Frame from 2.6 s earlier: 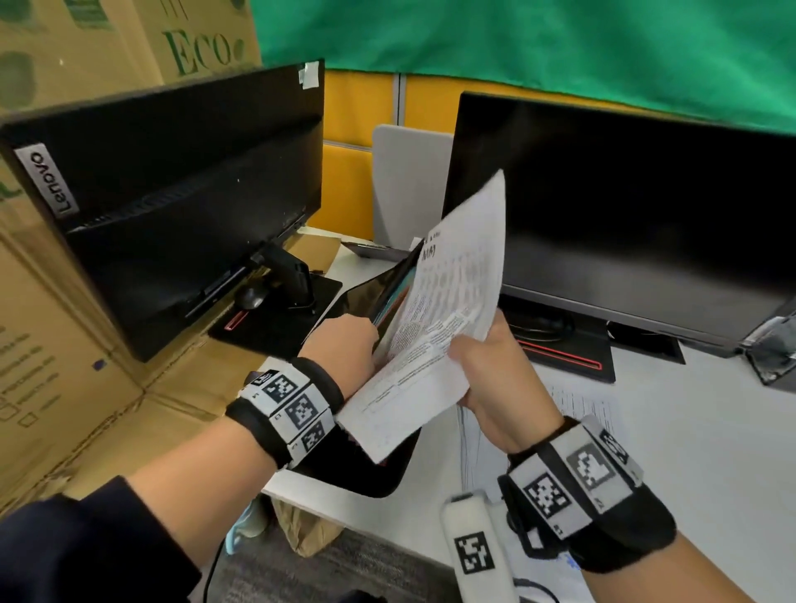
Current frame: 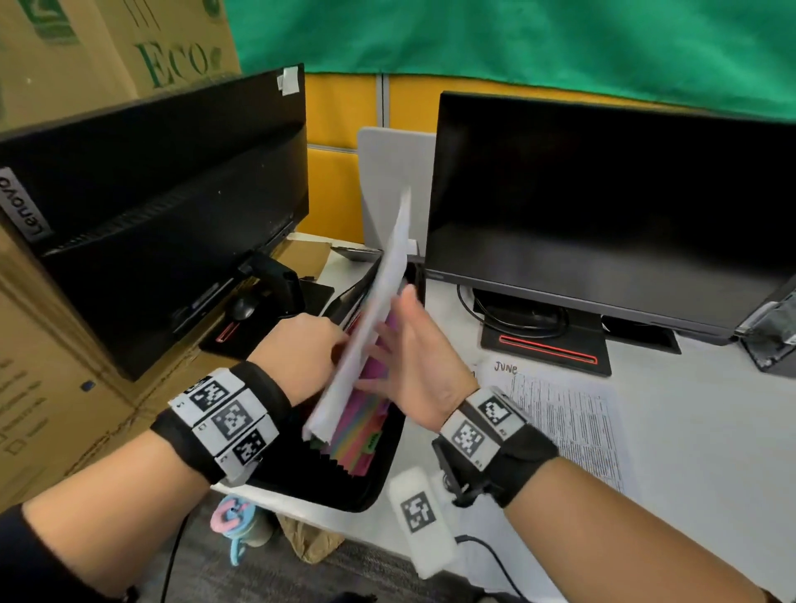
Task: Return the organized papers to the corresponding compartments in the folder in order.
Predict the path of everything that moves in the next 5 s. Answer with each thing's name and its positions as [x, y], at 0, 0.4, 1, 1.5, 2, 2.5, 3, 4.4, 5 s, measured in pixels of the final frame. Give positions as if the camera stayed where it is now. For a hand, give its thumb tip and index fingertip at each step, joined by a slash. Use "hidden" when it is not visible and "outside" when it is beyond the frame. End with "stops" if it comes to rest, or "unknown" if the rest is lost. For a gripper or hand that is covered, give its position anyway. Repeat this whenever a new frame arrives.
black expanding folder with colorful dividers: [351, 404] [345, 401] [339, 396] [341, 406] [343, 400] [348, 399] [354, 404] [354, 387] [362, 394]
bunch of white printed sheets: [371, 323] [359, 326] [366, 325] [391, 354] [380, 352] [372, 356] [374, 369] [358, 356] hidden
left hand: [327, 348]/[326, 349] [327, 338]/[340, 349] [322, 344]/[338, 350] [324, 354]/[347, 355] [334, 346]/[362, 326] [341, 346]/[358, 332] [333, 360]/[356, 352] [345, 351]/[373, 323] [381, 390]/[344, 369]
right hand: [390, 290]/[358, 296] [372, 293]/[357, 304] [372, 289]/[341, 313] [447, 298]/[441, 297] [427, 337]/[433, 336] [391, 325]/[396, 352] [398, 361]/[406, 382] [385, 423]/[374, 404] [494, 418]/[489, 417]

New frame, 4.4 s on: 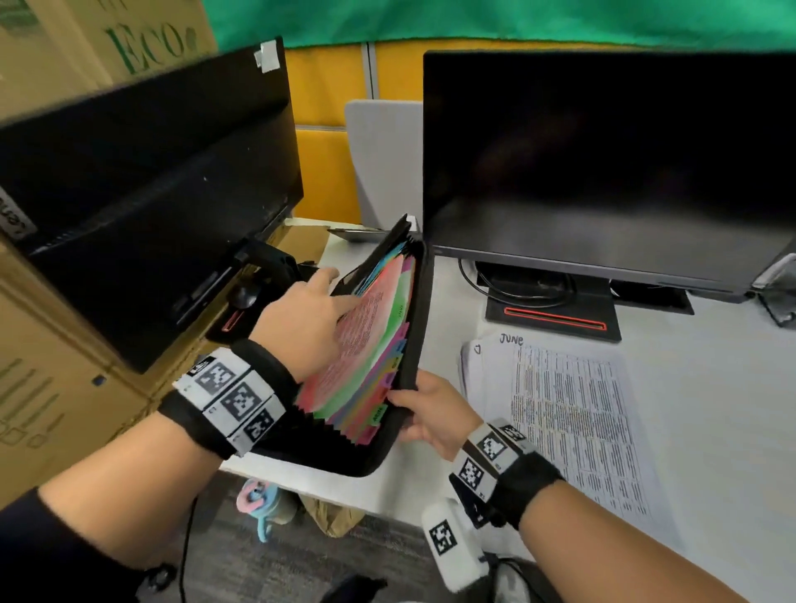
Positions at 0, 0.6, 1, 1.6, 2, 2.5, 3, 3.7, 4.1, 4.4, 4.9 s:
black expanding folder with colorful dividers: [354, 367] [363, 373] [354, 352] [354, 360] [341, 346] [377, 371] [381, 370] [380, 365] [372, 356] [367, 353] [376, 362]
papers labeled June: [572, 429] [572, 429] [565, 435] [599, 440] [606, 442] [594, 453] [616, 461] [539, 325] [465, 331] [448, 354] [407, 355]
left hand: [342, 331]/[369, 302] [380, 368]/[344, 349] [372, 345]/[342, 328] [331, 346]/[358, 308] [311, 329]/[340, 292] [367, 371]/[391, 347] [382, 372]/[402, 346] [376, 362]/[396, 329] [377, 356]/[394, 325] [376, 352]/[394, 331] [384, 361]/[400, 338]
right hand: [388, 400]/[377, 382] [498, 389]/[493, 388] [583, 457]/[652, 450] [659, 444]/[662, 444] [675, 459]/[658, 421] [671, 485]/[674, 480] [682, 481]/[672, 464] [582, 365]/[573, 350] [504, 355]/[496, 353] [484, 380]/[494, 402] [409, 360]/[405, 364]

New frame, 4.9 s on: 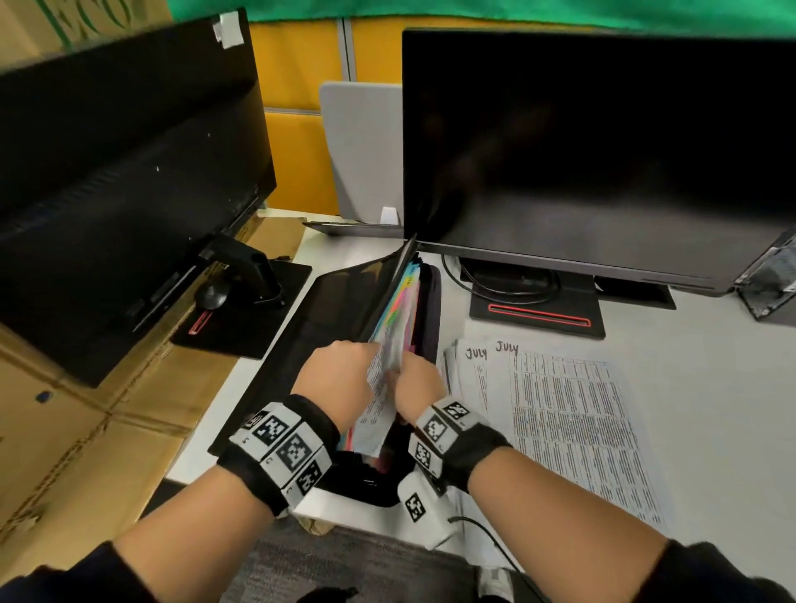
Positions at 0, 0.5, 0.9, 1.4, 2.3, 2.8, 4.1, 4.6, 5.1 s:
black expanding folder with colorful dividers: [354, 370] [354, 374] [364, 362] [369, 353] [364, 354] [361, 355] [376, 354] [373, 361] [374, 366]
papers labeled July: [566, 429] [566, 429] [566, 429] [566, 429] [566, 429] [566, 429] [552, 452] [557, 454] [608, 402]
left hand: [363, 370]/[381, 344] [361, 377]/[382, 357] [411, 373]/[395, 365] [406, 382]/[401, 381] [397, 391]/[400, 384] [395, 392]/[398, 389] [391, 363]/[368, 380] [373, 375]/[371, 373] [366, 372]/[378, 376]
right hand: [391, 364]/[386, 368] [422, 434]/[416, 410] [542, 425]/[533, 421] [579, 430]/[570, 428] [580, 440]/[573, 432] [581, 440]/[573, 431] [604, 464]/[607, 443] [603, 469]/[618, 426] [648, 425]/[635, 409]

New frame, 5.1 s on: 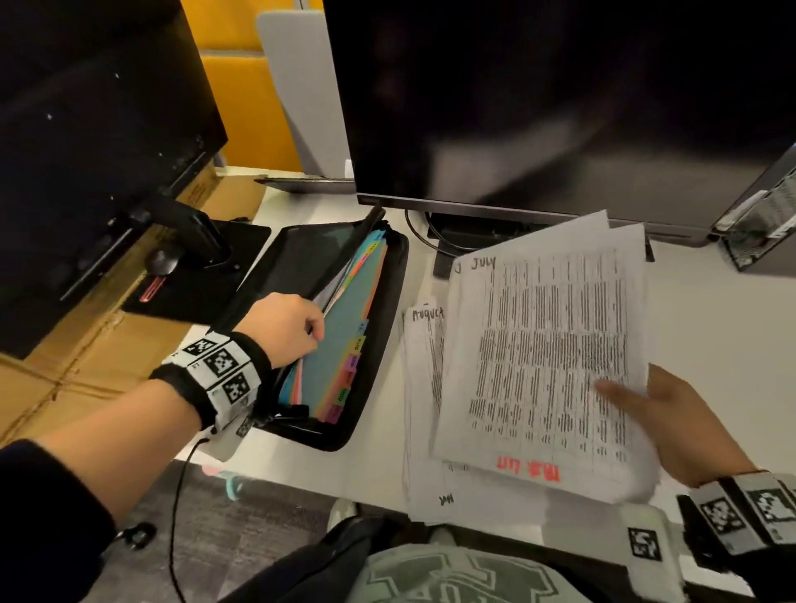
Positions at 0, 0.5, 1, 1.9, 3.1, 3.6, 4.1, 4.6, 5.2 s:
black expanding folder with colorful dividers: [317, 329] [307, 340] [307, 336] [299, 337] [307, 331] [311, 334] [316, 337] [317, 331] [318, 331]
papers labeled July: [547, 361] [450, 303] [405, 342] [360, 339] hidden hidden hidden hidden hidden
papers labeled August: [429, 404] [429, 404] [429, 404] [429, 404] [429, 404] [429, 404] [429, 404] [497, 399] [529, 401]
left hand: [309, 336]/[321, 340] [313, 344]/[329, 344] [318, 339]/[335, 335] [311, 339]/[333, 332] [333, 335]/[344, 318] [328, 355]/[333, 350] [336, 361]/[321, 360] [328, 344]/[328, 342] [318, 333]/[343, 301]
right hand: [593, 383]/[584, 367] [486, 332]/[483, 314] [427, 359]/[426, 367] [360, 352]/[359, 340] [496, 395]/[501, 379] [526, 409]/[552, 378] [524, 410]/[565, 378] [532, 414]/[578, 363] [592, 400]/[598, 402]

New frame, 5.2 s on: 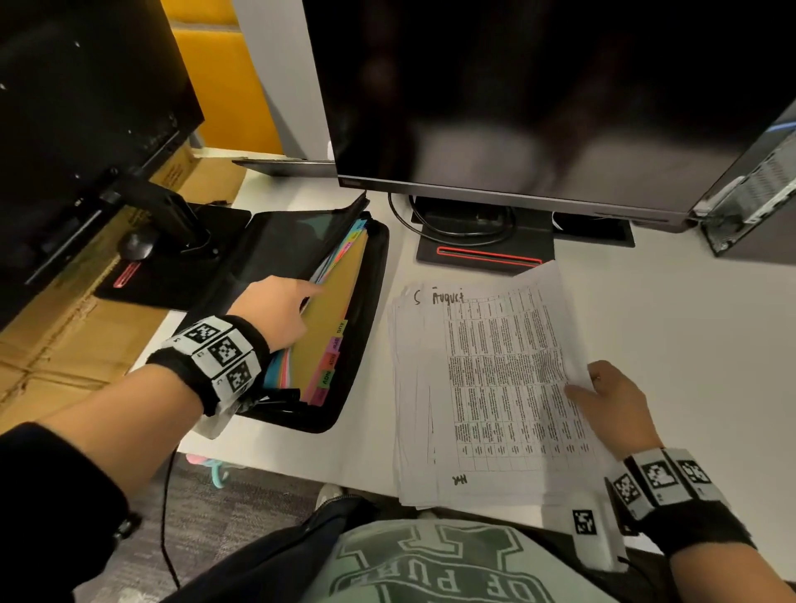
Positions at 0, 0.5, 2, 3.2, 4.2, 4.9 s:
black expanding folder with colorful dividers: [298, 316] [296, 314] [283, 320] [293, 327] [295, 321] [299, 313]
papers labeled August: [507, 383] [534, 370] [368, 306] [301, 340] hidden hidden
papers labeled September: hidden [417, 405] [417, 405] [417, 405] [417, 405] [485, 391]
left hand: [298, 317]/[324, 286] [297, 318]/[323, 285] [285, 324]/[321, 288] [294, 326]/[319, 282] [314, 340]/[322, 327] [298, 326]/[312, 310]
right hand: [570, 382]/[576, 384] [583, 370]/[596, 363] [458, 314]/[452, 298] [314, 328]/[317, 333] [530, 398]/[559, 376] [546, 391]/[555, 384]

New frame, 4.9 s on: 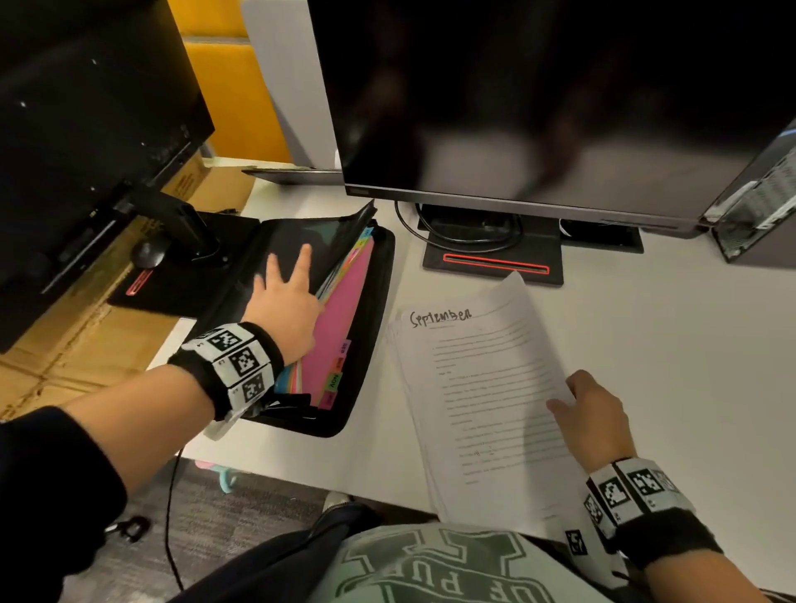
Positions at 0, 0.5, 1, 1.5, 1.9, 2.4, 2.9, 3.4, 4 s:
papers labeled September: [491, 404] [517, 394] [491, 409] [491, 405] [500, 375] [500, 370] [504, 366] [504, 371] [405, 354]
left hand: [305, 333]/[320, 318] [308, 329]/[326, 319] [312, 329]/[329, 320] [312, 327]/[330, 317] [311, 327]/[329, 317] [302, 329]/[325, 317] [303, 329]/[328, 309] [304, 326]/[327, 306] [302, 328]/[327, 302]
right hand: [554, 400]/[563, 392] [575, 405]/[568, 382] [536, 419]/[550, 394] [535, 426]/[556, 387] [534, 405]/[552, 410] [529, 395]/[541, 390] [554, 375]/[550, 394] [543, 394]/[541, 378] [466, 363]/[457, 345]

